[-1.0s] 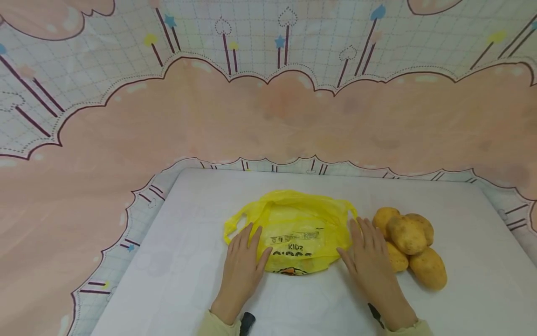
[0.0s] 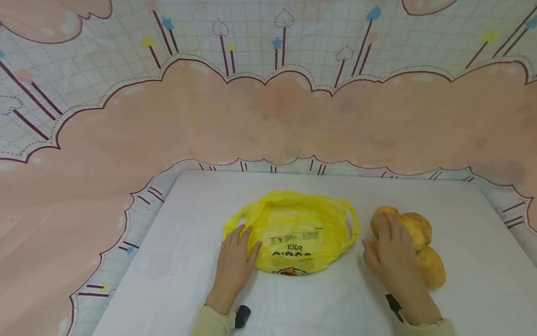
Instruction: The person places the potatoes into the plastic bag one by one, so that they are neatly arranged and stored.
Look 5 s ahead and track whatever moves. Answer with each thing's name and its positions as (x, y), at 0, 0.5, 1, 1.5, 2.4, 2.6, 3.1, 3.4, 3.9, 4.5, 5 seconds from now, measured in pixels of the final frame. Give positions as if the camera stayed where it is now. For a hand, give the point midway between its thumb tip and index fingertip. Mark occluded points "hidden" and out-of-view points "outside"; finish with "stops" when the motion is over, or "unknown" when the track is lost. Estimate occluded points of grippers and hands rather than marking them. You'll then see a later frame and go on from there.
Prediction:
yellow potato: (411, 233) (411, 233) (411, 233) (405, 232) (404, 231) (404, 231) (402, 229) (401, 229) (393, 225) (381, 222) (367, 222)
left hand: (251, 235) (250, 233) (250, 230) (247, 227) (244, 224) stops
right hand: (365, 229) (377, 226) (383, 228) (385, 228) (388, 229) (388, 229) (387, 227) (386, 227) (379, 225) (367, 223) (352, 222)

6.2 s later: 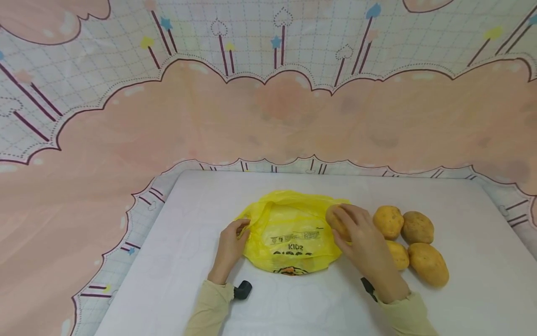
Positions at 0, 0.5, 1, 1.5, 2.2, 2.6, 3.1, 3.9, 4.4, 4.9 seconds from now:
yellow potato: (342, 220) (329, 220) (315, 220) (307, 220) (298, 220) (292, 219) (288, 217) (282, 216) (279, 214) (278, 214)
right hand: (328, 221) (314, 221) (301, 221) (292, 221) (283, 221) (279, 219) (275, 217) (269, 215) (266, 214) (265, 212)

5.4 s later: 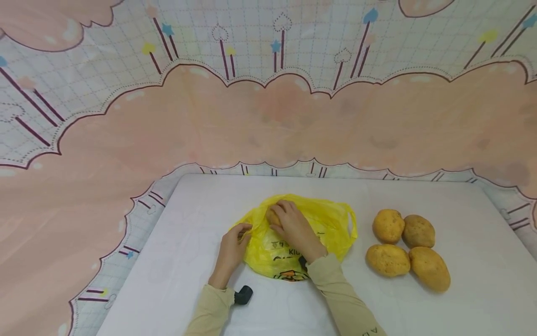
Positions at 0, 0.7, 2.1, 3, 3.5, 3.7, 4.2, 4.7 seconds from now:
right hand: (265, 216) (267, 217) (285, 227) (300, 230) (310, 233) (313, 235) (321, 237) (331, 240)

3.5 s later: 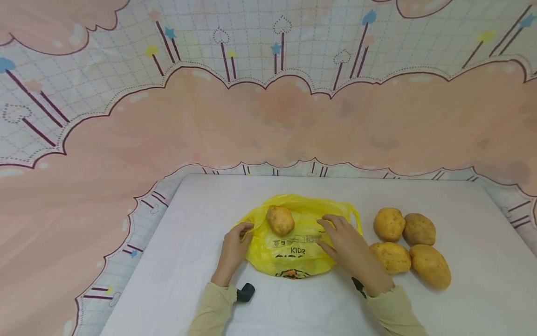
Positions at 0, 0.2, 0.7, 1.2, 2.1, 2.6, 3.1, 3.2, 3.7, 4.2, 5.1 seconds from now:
yellow potato: (389, 258) (389, 258) (389, 258) (389, 258) (389, 258) (389, 258) (389, 258) (389, 258) (387, 255) (387, 251) (381, 241)
right hand: (312, 232) (315, 233) (323, 235) (333, 238) (348, 241) (355, 244) (360, 251) (360, 253) (362, 255) (361, 251) (355, 241)

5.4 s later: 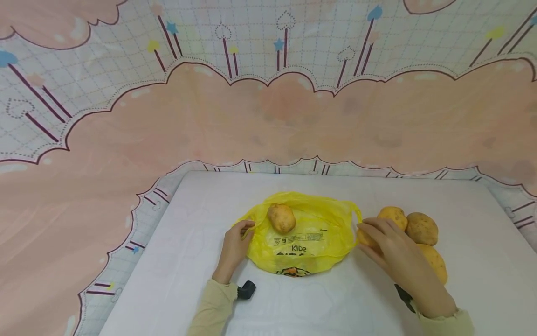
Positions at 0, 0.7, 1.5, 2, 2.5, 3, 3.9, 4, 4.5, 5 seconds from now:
yellow potato: (377, 237) (361, 229) (341, 221) (329, 217) (320, 213) (316, 212) (309, 209) (308, 209) (306, 207) (304, 205)
right hand: (353, 237) (336, 229) (317, 222) (306, 217) (299, 212) (295, 211) (290, 209) (289, 208) (286, 204) (287, 201)

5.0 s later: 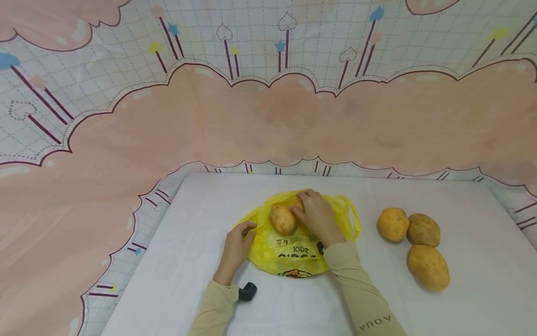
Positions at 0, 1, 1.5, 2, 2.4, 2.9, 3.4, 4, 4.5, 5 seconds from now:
right hand: (288, 202) (288, 200) (290, 202) (296, 203) (306, 203) (319, 207) (337, 210) (349, 210) (359, 213) (366, 215)

